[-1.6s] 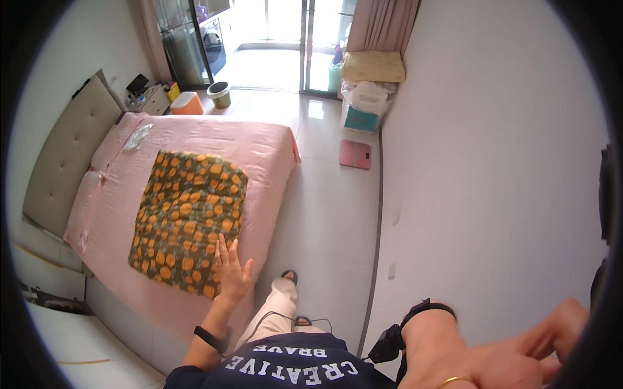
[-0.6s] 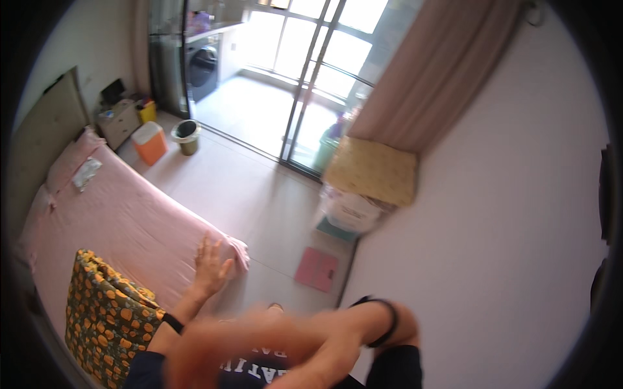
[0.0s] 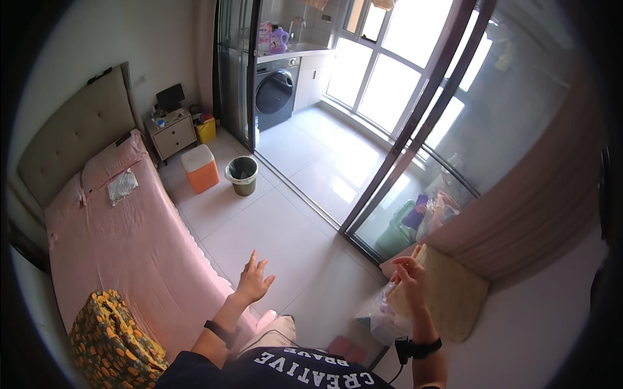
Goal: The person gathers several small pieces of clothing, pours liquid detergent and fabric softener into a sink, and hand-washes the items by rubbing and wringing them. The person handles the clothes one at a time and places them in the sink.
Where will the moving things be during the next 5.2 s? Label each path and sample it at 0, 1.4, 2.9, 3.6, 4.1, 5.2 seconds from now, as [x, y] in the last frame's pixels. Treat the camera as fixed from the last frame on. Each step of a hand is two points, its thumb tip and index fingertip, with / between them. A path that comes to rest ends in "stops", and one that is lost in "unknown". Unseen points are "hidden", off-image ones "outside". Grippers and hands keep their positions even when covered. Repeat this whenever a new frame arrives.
left hand: [271, 278]/[264, 260] [297, 83]/[295, 83] [287, 42]/[283, 43] [287, 41]/[286, 42] [289, 39]/[286, 40] [281, 37]/[277, 40]
right hand: [397, 263]/[393, 262] [333, 78]/[332, 78] [281, 48]/[280, 44] [279, 34]/[278, 32] [283, 48]/[279, 46] [279, 41]/[267, 40]

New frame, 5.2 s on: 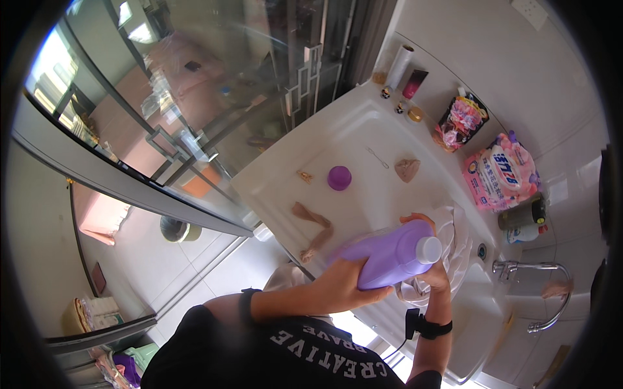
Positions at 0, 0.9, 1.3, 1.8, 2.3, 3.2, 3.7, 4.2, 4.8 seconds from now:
purple detergent bottle: [387, 256] [271, 124] [263, 110] [269, 111] [363, 114] [361, 126] stops
purple measuring cap: [339, 177] [339, 177] [339, 177] [339, 177] [339, 177] [339, 177] [339, 177] [341, 186] [240, 351]
left hand: [389, 291]/[383, 270] [266, 138]/[261, 128] [249, 118]/[247, 116] [253, 112]/[251, 113] [362, 106]/[353, 109] [339, 132]/[324, 114] [338, 128]/[332, 125] [323, 136]/[317, 119] [277, 353]/[229, 311]
right hand: [397, 278]/[416, 214] [288, 147]/[307, 96] [272, 127]/[291, 85] [278, 124]/[300, 83] [373, 124]/[394, 96] [375, 165]/[390, 144] [381, 183]/[384, 171] [343, 194]/[350, 178] [269, 335]/[244, 314]

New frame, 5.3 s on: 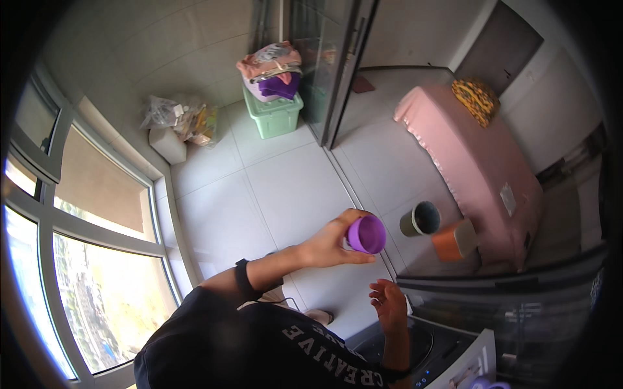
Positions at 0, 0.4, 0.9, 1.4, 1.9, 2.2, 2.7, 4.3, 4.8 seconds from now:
purple measuring cap: [366, 234] [196, 129] [161, 113] [139, 110] [148, 121] hidden hidden hidden hidden
left hand: [368, 261]/[372, 218] [201, 128]/[202, 134] [152, 113]/[161, 118] [136, 109]/[139, 115] [148, 123]/[141, 133] [147, 112]/[144, 118] [209, 48]/[211, 45] [465, 117]/[469, 117] [502, 164]/[504, 166]
right hand: [388, 287]/[379, 281] [287, 178]/[279, 178] [254, 104]/[250, 106] [238, 85]/[235, 88] [217, 73]/[215, 76] [218, 72]/[217, 75] [259, 76]/[257, 76] [472, 164]/[472, 162] [492, 189]/[491, 188]

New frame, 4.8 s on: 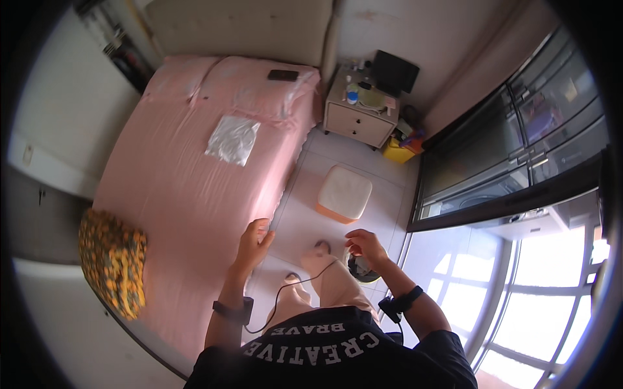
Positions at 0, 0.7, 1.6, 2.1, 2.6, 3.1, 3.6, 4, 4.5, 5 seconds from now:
olive green cloth: [370, 97] [370, 97] [370, 97] [381, 87] [368, 118] [359, 127] [357, 134] [355, 138] stops
left hand: [271, 233]/[265, 221] [276, 104]/[274, 93] [248, 92]/[243, 83] [295, 94]/[289, 87] [273, 76]/[271, 83] [265, 88]/[269, 74] [264, 83]/[273, 73] stops
right hand: [352, 238]/[346, 237] [368, 142]/[371, 139] [355, 120]/[357, 116] [381, 83]/[389, 83] [371, 122]/[379, 122] [360, 135]/[367, 134] [357, 142]/[365, 142] [355, 145]/[363, 145] stops

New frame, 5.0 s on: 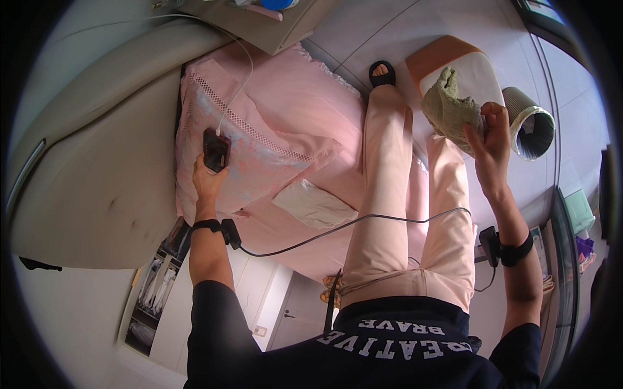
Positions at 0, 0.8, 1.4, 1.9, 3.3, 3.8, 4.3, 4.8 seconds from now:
olive green cloth: [452, 109] [473, 118] [561, 289] [545, 348] hidden hidden hidden hidden
black smartphone: [216, 150] [214, 149] [218, 165] [218, 165] [218, 165] hidden hidden hidden
left hand: [226, 168]/[204, 150] [220, 159]/[186, 147] [553, 277]/[561, 250] [559, 341]/[566, 322] unknown
right hand: [468, 125]/[481, 113] [475, 145]/[500, 116] [517, 339]/[541, 332] unknown

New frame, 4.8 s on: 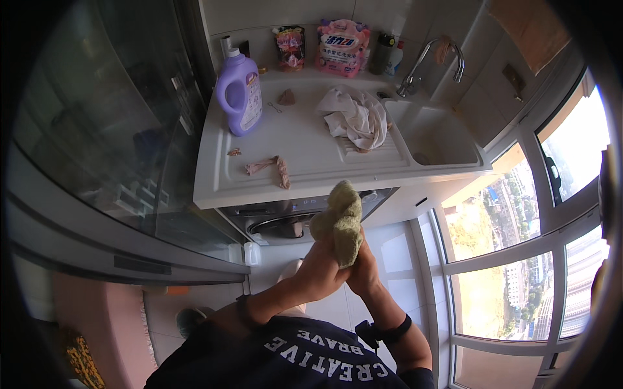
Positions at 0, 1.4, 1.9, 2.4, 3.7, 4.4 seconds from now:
white garment: [354, 118] [366, 46] [321, 73] [323, 84] [287, 85] [346, 49]
olive green cloth: [340, 222] [323, 144] stops
left hand: [349, 263]/[353, 236] [345, 105]/[324, 77] [295, 67]/[285, 56] [281, 57]/[284, 63] [285, 89]/[253, 75] [292, 95]/[278, 86]
right hand: [357, 234]/[347, 215] [373, 36]/[369, 35] [343, 97]/[341, 79] [357, 46]/[349, 44] [332, 98]/[328, 99] [352, 14]/[346, 17]

